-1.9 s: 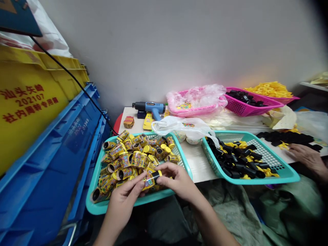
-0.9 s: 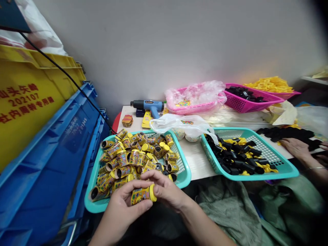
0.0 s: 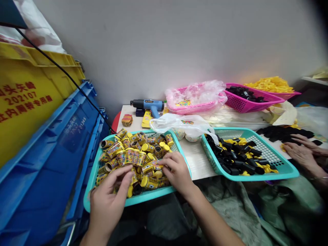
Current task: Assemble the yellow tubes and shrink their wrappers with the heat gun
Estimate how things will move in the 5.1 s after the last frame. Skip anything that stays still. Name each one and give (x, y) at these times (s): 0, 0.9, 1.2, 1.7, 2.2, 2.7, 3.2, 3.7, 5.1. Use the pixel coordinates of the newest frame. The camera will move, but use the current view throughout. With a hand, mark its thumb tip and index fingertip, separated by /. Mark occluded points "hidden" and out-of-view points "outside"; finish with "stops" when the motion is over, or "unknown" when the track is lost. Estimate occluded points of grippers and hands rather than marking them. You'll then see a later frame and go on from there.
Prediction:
yellow printed wrapper sleeve: (158, 168) (148, 194) (148, 193) (141, 192) (140, 189) (140, 188) (138, 187) (138, 186) (139, 191)
left hand: (132, 174)/(131, 168) (145, 194)/(136, 176) (145, 192)/(145, 187) (138, 188)/(138, 184) (136, 186)/(136, 184) (135, 185)/(136, 184) (134, 187)/(134, 184) (134, 186)/(134, 184) (149, 194)/(146, 182)
right hand: (160, 165)/(157, 166) (149, 188)/(150, 182) (157, 170)/(153, 163) (165, 139)/(167, 126) (174, 161)/(166, 158) (176, 168)/(171, 162) (173, 162)/(169, 156) (160, 171)/(160, 167) (155, 189)/(148, 174)

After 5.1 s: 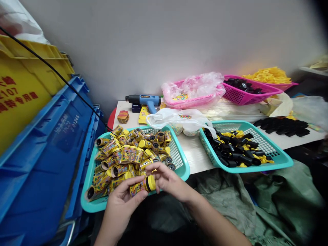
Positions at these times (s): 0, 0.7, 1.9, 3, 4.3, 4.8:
yellow printed wrapper sleeve: (137, 188) (150, 180) hidden hidden hidden hidden
black tube with yellow cap: (143, 186) (147, 180) hidden hidden hidden hidden
yellow printed wrapper sleeve: hidden hidden (168, 144) (144, 165) (123, 178) (120, 180)
left hand: (147, 190)/(144, 178) (137, 183)/(138, 178) (142, 181)/(145, 175) (142, 167)/(138, 170) (115, 177)/(114, 175) (112, 181)/(116, 177)
right hand: (153, 186)/(145, 171) (166, 156)/(166, 142) (166, 148)/(169, 155) (151, 158)/(150, 159) (155, 163)/(158, 159) (156, 174)/(156, 162)

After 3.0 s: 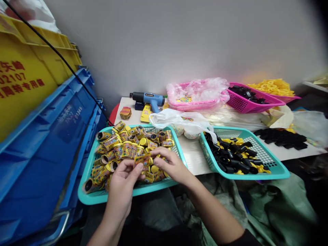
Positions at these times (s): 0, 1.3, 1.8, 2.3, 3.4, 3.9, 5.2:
yellow printed wrapper sleeve: (144, 163) (122, 174) (119, 176) (130, 183) (143, 179) hidden hidden
yellow printed wrapper sleeve: hidden hidden hidden hidden hidden (160, 155) (133, 173)
left hand: (143, 164)/(137, 167) (114, 172)/(113, 170) (111, 176)/(115, 173) (124, 179)/(128, 177) (148, 178)/(148, 170) (128, 140)/(124, 131) (129, 169)/(130, 168)
right hand: (152, 157)/(150, 157) (154, 162)/(157, 158) (154, 173)/(154, 161) unknown

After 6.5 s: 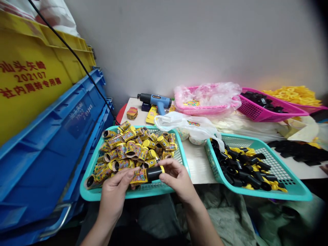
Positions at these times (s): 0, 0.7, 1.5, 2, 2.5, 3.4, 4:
yellow printed wrapper sleeve: (138, 176) (138, 186) hidden hidden hidden hidden hidden
black tube with yellow cap: (155, 174) (143, 185) hidden hidden hidden hidden hidden
yellow printed wrapper sleeve: hidden hidden hidden (166, 162) (150, 172) (121, 167) (128, 175)
black tube with yellow cap: hidden hidden hidden hidden hidden (144, 181) (147, 168)
left hand: (132, 172)/(135, 169) (147, 190)/(147, 180) (120, 147)/(121, 139) (137, 172)/(141, 165) (144, 170)/(139, 165) (115, 167)/(114, 162) (121, 176)/(121, 170)
right hand: (159, 177)/(159, 166) (154, 178)/(144, 168) (167, 154)/(163, 152) (175, 162)/(169, 162) (159, 171)/(160, 157) (143, 189)/(148, 173) (149, 178)/(149, 158)

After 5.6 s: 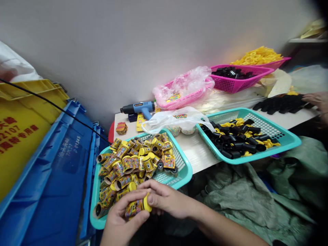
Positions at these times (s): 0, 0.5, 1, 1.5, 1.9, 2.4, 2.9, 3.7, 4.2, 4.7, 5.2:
yellow printed wrapper sleeve: (169, 161) (168, 163) (168, 164) (140, 173) (120, 181) (110, 192) (131, 188) (141, 190) (150, 188) hidden hidden
black tube with yellow cap: hidden hidden hidden hidden hidden (154, 175) (147, 176) (146, 188) (153, 186) hidden hidden
left hand: (146, 203)/(142, 193) (138, 158)/(136, 149) (134, 178)/(138, 171) (140, 173)/(135, 164) (119, 180)/(118, 174) (109, 189)/(111, 184) (129, 189)/(132, 183) (149, 193)/(146, 183) (155, 200)/(157, 188) (145, 201)/(151, 193) (147, 199)/(153, 193)
right hand: (148, 194)/(140, 187) (167, 163)/(172, 161) (173, 159)/(174, 162) (146, 173)/(146, 157) (159, 179)/(156, 180) (156, 177)/(153, 171) (150, 181)/(150, 169) (153, 190)/(149, 180) (152, 167)/(151, 166) (153, 154)/(147, 146) (149, 166)/(150, 166)

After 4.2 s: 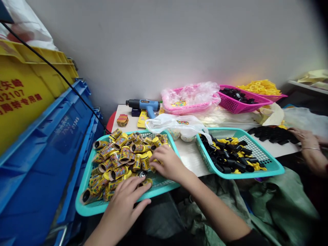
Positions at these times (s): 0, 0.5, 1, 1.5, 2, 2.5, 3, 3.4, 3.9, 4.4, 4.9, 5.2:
black tube with yellow cap: hidden hidden hidden (155, 151) (188, 154) (184, 169) (160, 180) (153, 175) (143, 184) (142, 196) (139, 181) (133, 186)
yellow printed wrapper sleeve: hidden hidden hidden hidden (168, 167) (152, 168) (145, 180) (138, 181) (138, 185) (138, 197) (133, 191) (130, 188)
yellow printed wrapper sleeve: hidden hidden hidden hidden hidden hidden hidden hidden hidden (164, 167) (164, 167) (166, 155)
left hand: (147, 196)/(151, 185) (137, 196)/(144, 189) (139, 195)/(145, 190) (146, 190)/(150, 185) (166, 169)/(166, 160) (154, 165)/(149, 166) (142, 181)/(142, 175) (134, 181)/(136, 176) (144, 189)/(144, 177) (145, 200)/(147, 191) (141, 191)/(146, 182) (133, 182)/(138, 178)
right hand: (150, 164)/(149, 163) (151, 152)/(147, 143) (144, 163)/(145, 163) (156, 159)/(157, 149) (193, 156)/(188, 148) (180, 160)/(177, 163) (154, 171)/(153, 177) (158, 176)/(157, 167) (149, 190)/(148, 176) (150, 193)/(143, 182) (166, 163)/(166, 161) (173, 156)/(170, 156)

